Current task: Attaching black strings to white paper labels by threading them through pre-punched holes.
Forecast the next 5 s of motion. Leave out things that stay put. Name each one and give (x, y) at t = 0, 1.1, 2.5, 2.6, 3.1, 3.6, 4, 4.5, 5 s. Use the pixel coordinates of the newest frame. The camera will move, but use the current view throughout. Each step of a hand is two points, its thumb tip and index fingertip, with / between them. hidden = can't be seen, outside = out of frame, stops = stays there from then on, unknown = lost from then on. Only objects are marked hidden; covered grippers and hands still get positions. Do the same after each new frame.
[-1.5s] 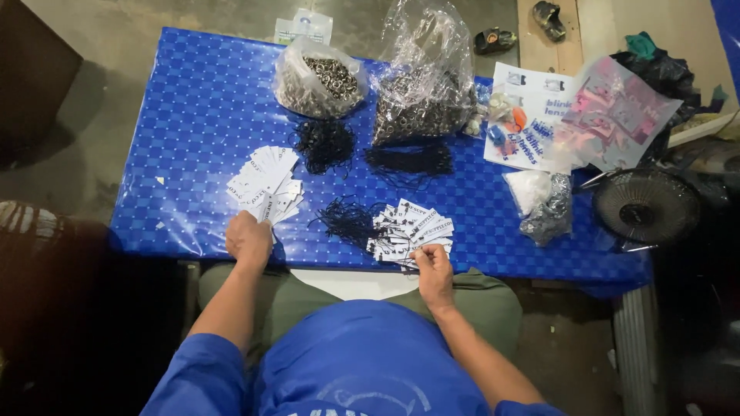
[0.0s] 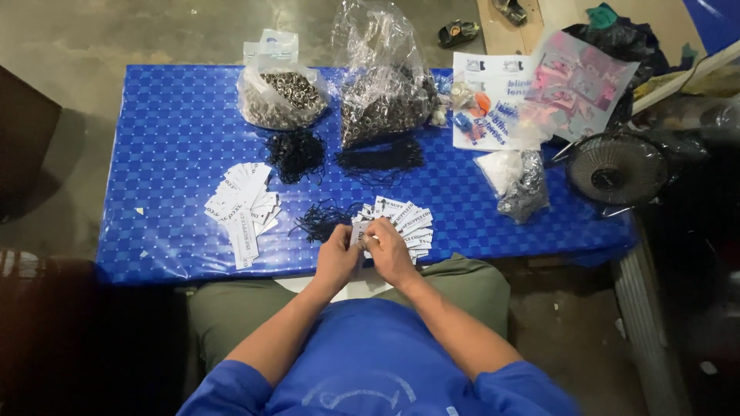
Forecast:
white printed paper label: (361, 233) (359, 267) (363, 270) (365, 271) (360, 256) (366, 252) (375, 250) (383, 252) (407, 226)
thin black string: (364, 237) (361, 244) (357, 249) (357, 249) (352, 249) (343, 246) (328, 236) (322, 239) (351, 225)
left hand: (361, 245)/(358, 235) (358, 250)/(363, 245) (358, 254)/(361, 254) (358, 254)/(361, 255) (344, 246)/(350, 250) (329, 240)/(336, 242) (300, 235)/(312, 233) (282, 230)/(288, 233) (315, 219)/(312, 218)
right hand: (365, 235)/(369, 242) (367, 246)/(370, 253) (363, 255)/(368, 259) (362, 256)/(367, 260) (350, 267)/(352, 253) (359, 260)/(359, 245) (367, 261)/(367, 244) (385, 261)/(383, 247) (414, 234)/(414, 224)

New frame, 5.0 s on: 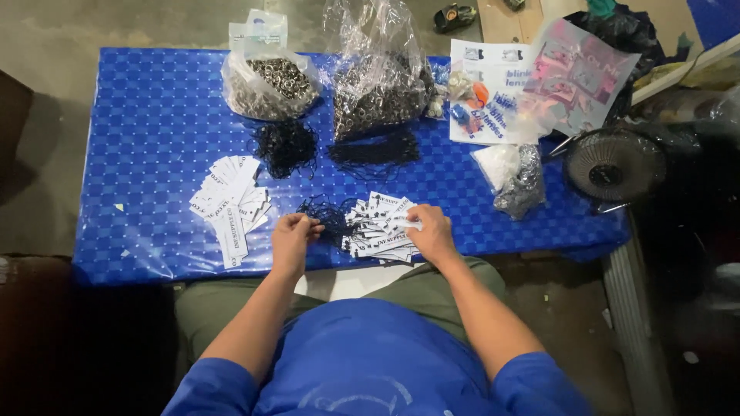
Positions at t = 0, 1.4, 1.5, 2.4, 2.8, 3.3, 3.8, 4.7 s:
thin black string: hidden hidden hidden (410, 179) (388, 190) (409, 187) (395, 205) (361, 243)
left hand: (307, 217)/(305, 216) (340, 235)/(326, 210) (344, 230)/(328, 207) (350, 229)/(338, 208) (386, 221)/(391, 210) (375, 195)/(379, 182) (352, 206)/(349, 209) (359, 248)/(362, 231)
right hand: (409, 230)/(410, 220) (407, 186)/(406, 169) (407, 187)/(406, 175) (409, 189)/(412, 189) (391, 195)/(391, 189) (446, 190)/(445, 187) (439, 210)/(436, 208) (362, 259)/(358, 249)

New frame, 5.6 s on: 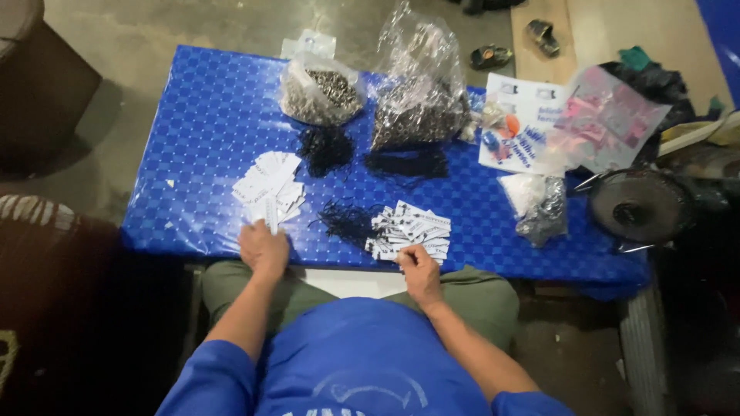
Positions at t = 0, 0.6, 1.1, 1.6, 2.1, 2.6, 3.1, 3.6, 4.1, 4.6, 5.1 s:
white printed paper label: hidden (263, 207) (254, 200) (244, 196) (356, 207) (386, 241) (371, 232) (362, 240) (375, 262) (373, 268) (371, 258)
thin black string: (399, 259) (406, 256) (405, 256) (405, 256) (403, 230) (399, 242) (382, 250) (380, 248) (388, 239) (386, 244) (375, 250)
left hand: (281, 232)/(265, 227) (270, 229)/(256, 233) (261, 220)/(255, 223) (256, 214)/(246, 209) (360, 230)/(354, 201) (381, 247)/(382, 236) (371, 232)/(364, 210) (361, 226)/(362, 215) (383, 250)/(390, 240) (382, 255)/(388, 244) (373, 253)/(375, 256)
right hand: (400, 254)/(401, 256) (403, 253)/(406, 257) (403, 254)/(406, 258) (403, 255)/(406, 258) (403, 229)/(401, 231) (401, 241)/(401, 247) (384, 248)/(383, 249) (380, 251)/(380, 252) (390, 245)/(392, 250) (389, 245)/(392, 252) (379, 254)/(382, 258)

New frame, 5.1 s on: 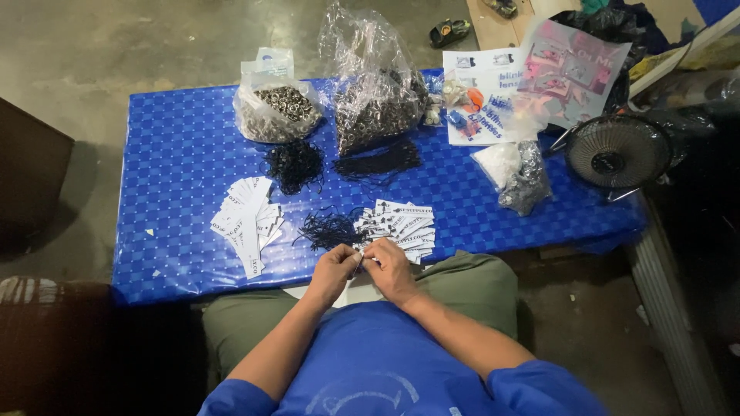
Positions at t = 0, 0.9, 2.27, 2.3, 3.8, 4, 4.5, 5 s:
white printed paper label: (356, 263) (353, 277) (401, 223) (400, 221) hidden hidden hidden hidden
thin black string: (358, 254) (350, 251) (338, 226) (339, 225) hidden hidden hidden hidden
left hand: (357, 258)/(361, 260) (345, 251)/(347, 258) (305, 231)/(306, 237) (306, 230)/(307, 236) (312, 228)/(304, 221) stops
right hand: (362, 258)/(366, 261) (350, 275)/(352, 258) (400, 230)/(403, 216) (401, 228)/(403, 214) (399, 192)/(399, 187) (397, 191)/(396, 186) (396, 189)/(401, 190) (401, 183)/(401, 178)

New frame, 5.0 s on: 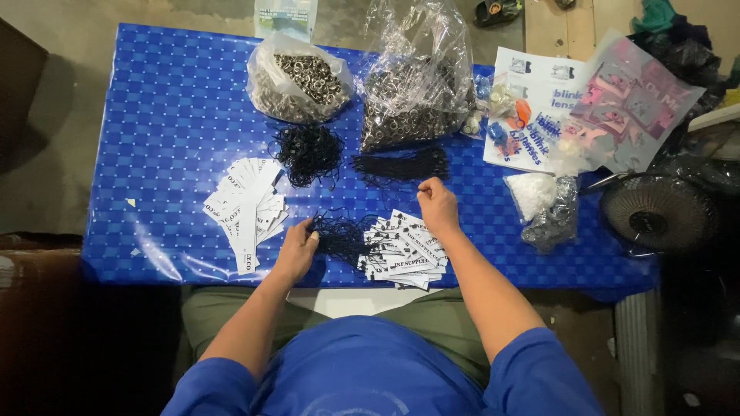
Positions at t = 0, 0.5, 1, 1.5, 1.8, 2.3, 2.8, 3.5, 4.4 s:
thin black string: (410, 187) (413, 191) (418, 197) (421, 200) (424, 204) (375, 255) (359, 260) (345, 268) (363, 282)
left hand: (315, 234)/(309, 220) (318, 234)/(312, 221) (317, 236)/(310, 222) (317, 236)/(309, 221) (322, 235)/(312, 223) (374, 254)/(373, 247) (320, 243)/(313, 231) (348, 267)/(341, 271) (352, 270)/(348, 268)
right hand: (420, 196)/(421, 190) (424, 196)/(421, 189) (429, 198)/(424, 190) (427, 196)/(428, 193) (420, 206)/(421, 204) (376, 262)/(376, 265) (394, 279)/(397, 279) (425, 259)/(432, 256) (370, 293)/(375, 292)

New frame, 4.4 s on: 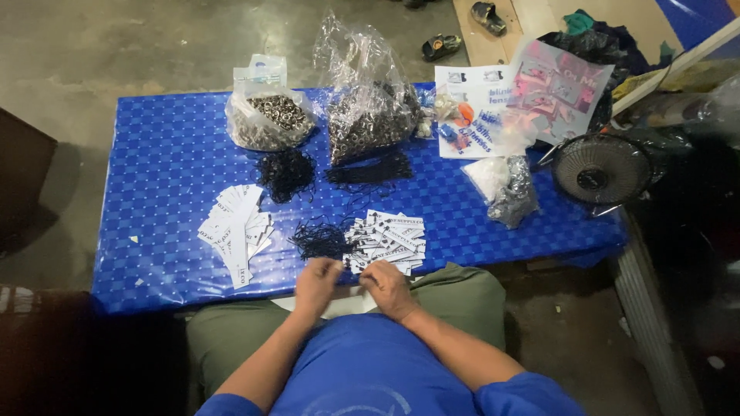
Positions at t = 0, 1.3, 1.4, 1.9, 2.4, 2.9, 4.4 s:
white printed paper label: hidden (232, 241) (227, 239) (320, 249) (346, 264) (347, 268) (351, 289)
thin black string: (351, 273) (373, 272) (374, 273) (364, 267) (355, 256) (351, 256) (354, 264)
left hand: (339, 264)/(337, 266) (231, 262)/(225, 259) (228, 259)/(221, 253) (320, 265)/(309, 259) (345, 271)/(347, 263) (348, 267)/(351, 257) (357, 266)/(356, 268)
right hand: (358, 278)/(363, 280) (369, 270)/(375, 275) (370, 270)/(375, 275) (362, 267)/(365, 268) (352, 257)/(357, 256) (353, 259)/(357, 265) (357, 267)/(362, 274)

